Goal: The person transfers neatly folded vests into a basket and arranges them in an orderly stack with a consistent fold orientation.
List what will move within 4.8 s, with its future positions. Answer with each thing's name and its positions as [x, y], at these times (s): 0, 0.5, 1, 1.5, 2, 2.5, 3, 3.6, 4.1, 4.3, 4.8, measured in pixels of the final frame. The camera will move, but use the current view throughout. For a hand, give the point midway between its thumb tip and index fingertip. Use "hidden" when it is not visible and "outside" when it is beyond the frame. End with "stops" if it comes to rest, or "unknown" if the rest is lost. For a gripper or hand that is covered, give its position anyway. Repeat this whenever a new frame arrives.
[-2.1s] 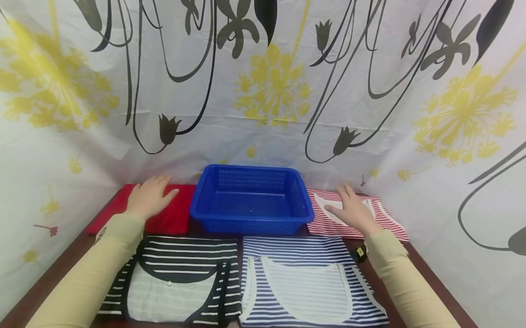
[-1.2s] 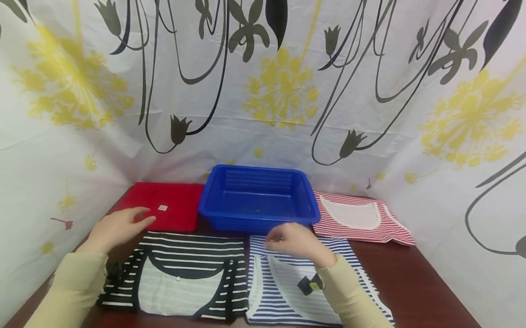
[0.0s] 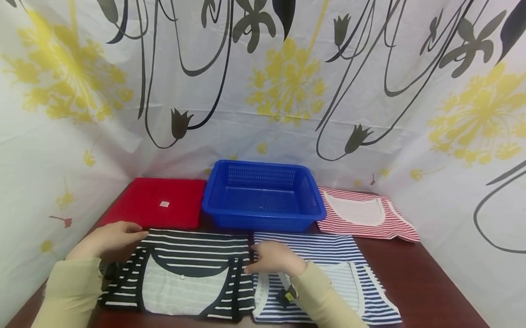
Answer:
black and white striped vest: [186, 271] [186, 271] [186, 271] [186, 272] [186, 271] [185, 272] [184, 273] [183, 272] [180, 270] [177, 270] [169, 263]
left hand: [148, 234] [144, 252] [143, 255] [150, 251] stops
right hand: [253, 263] [250, 271] [246, 273] [241, 268] [241, 254] [241, 261] [234, 273] [234, 269] [234, 265] [234, 264] [230, 258]

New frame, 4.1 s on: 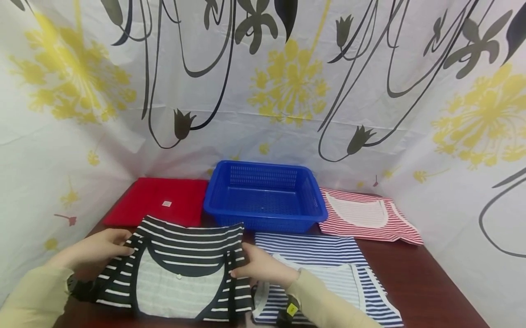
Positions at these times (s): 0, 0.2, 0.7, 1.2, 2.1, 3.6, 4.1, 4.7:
black and white striped vest: [181, 269] [178, 269] [170, 262] [174, 249] [219, 203] [270, 169] [270, 175] [267, 184]
left hand: [138, 252] [135, 250] [125, 241] unknown
right hand: [235, 265] [234, 264] [230, 258] [236, 246] [278, 202] [320, 169] [316, 174] [313, 183]

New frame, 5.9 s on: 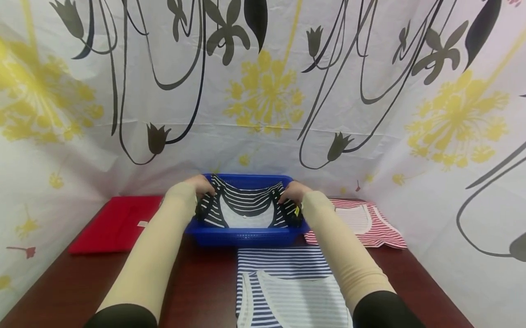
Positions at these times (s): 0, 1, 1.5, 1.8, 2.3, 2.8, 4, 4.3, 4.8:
right hand: [289, 199] [284, 203] [283, 204] [284, 205] [284, 204] [285, 206] [283, 199] [283, 199] [297, 193]

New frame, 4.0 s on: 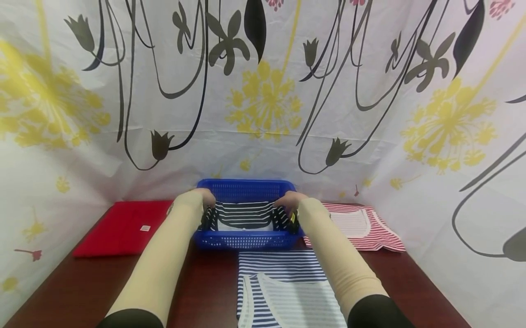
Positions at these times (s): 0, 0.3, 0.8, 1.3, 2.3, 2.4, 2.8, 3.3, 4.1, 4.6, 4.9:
left hand: [217, 204] [217, 203] [217, 191] [218, 217] [244, 271] [245, 271] [245, 264] [249, 271] [257, 281] stops
right hand: [283, 203] [282, 203] [296, 196] [335, 235] [355, 272] [354, 274] [349, 279] [345, 277] [349, 282] [349, 280] [348, 275]

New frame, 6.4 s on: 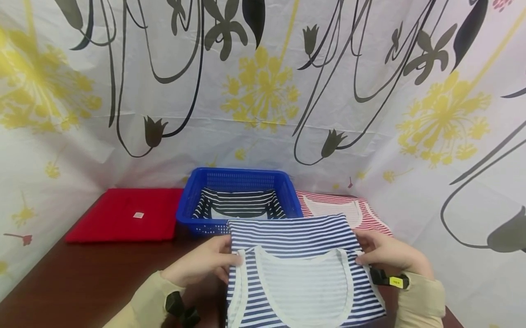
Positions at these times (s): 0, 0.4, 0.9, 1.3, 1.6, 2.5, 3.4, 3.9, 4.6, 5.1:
blue and white striped vest: [301, 269] [292, 263] [283, 255] [275, 237] [264, 222] [248, 177] [247, 178] [246, 184] [243, 192] [242, 196]
left hand: [251, 251] [243, 244] [234, 233] [226, 215] [217, 200] [201, 154] [204, 156] [206, 163] [208, 171] [211, 175]
right hand: [353, 248] [347, 242] [338, 233] [329, 218] [321, 204] [302, 163] [297, 165] [296, 171] [286, 178] [284, 183]

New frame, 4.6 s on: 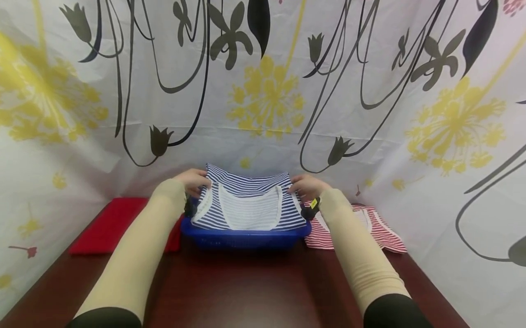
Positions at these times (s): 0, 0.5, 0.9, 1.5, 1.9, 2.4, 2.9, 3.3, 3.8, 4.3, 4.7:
blue and white striped vest: [249, 201] [248, 205] [249, 207] [247, 210] stops
left hand: [213, 180] [217, 184] [219, 188] [219, 194] [217, 196] [216, 200] [214, 201] [213, 197] [212, 200] [226, 193] [230, 202]
right hand: [293, 187] [291, 192] [289, 194] [285, 199] [286, 201] [285, 201] [286, 203] [285, 202] [288, 192] [281, 187] [275, 191]

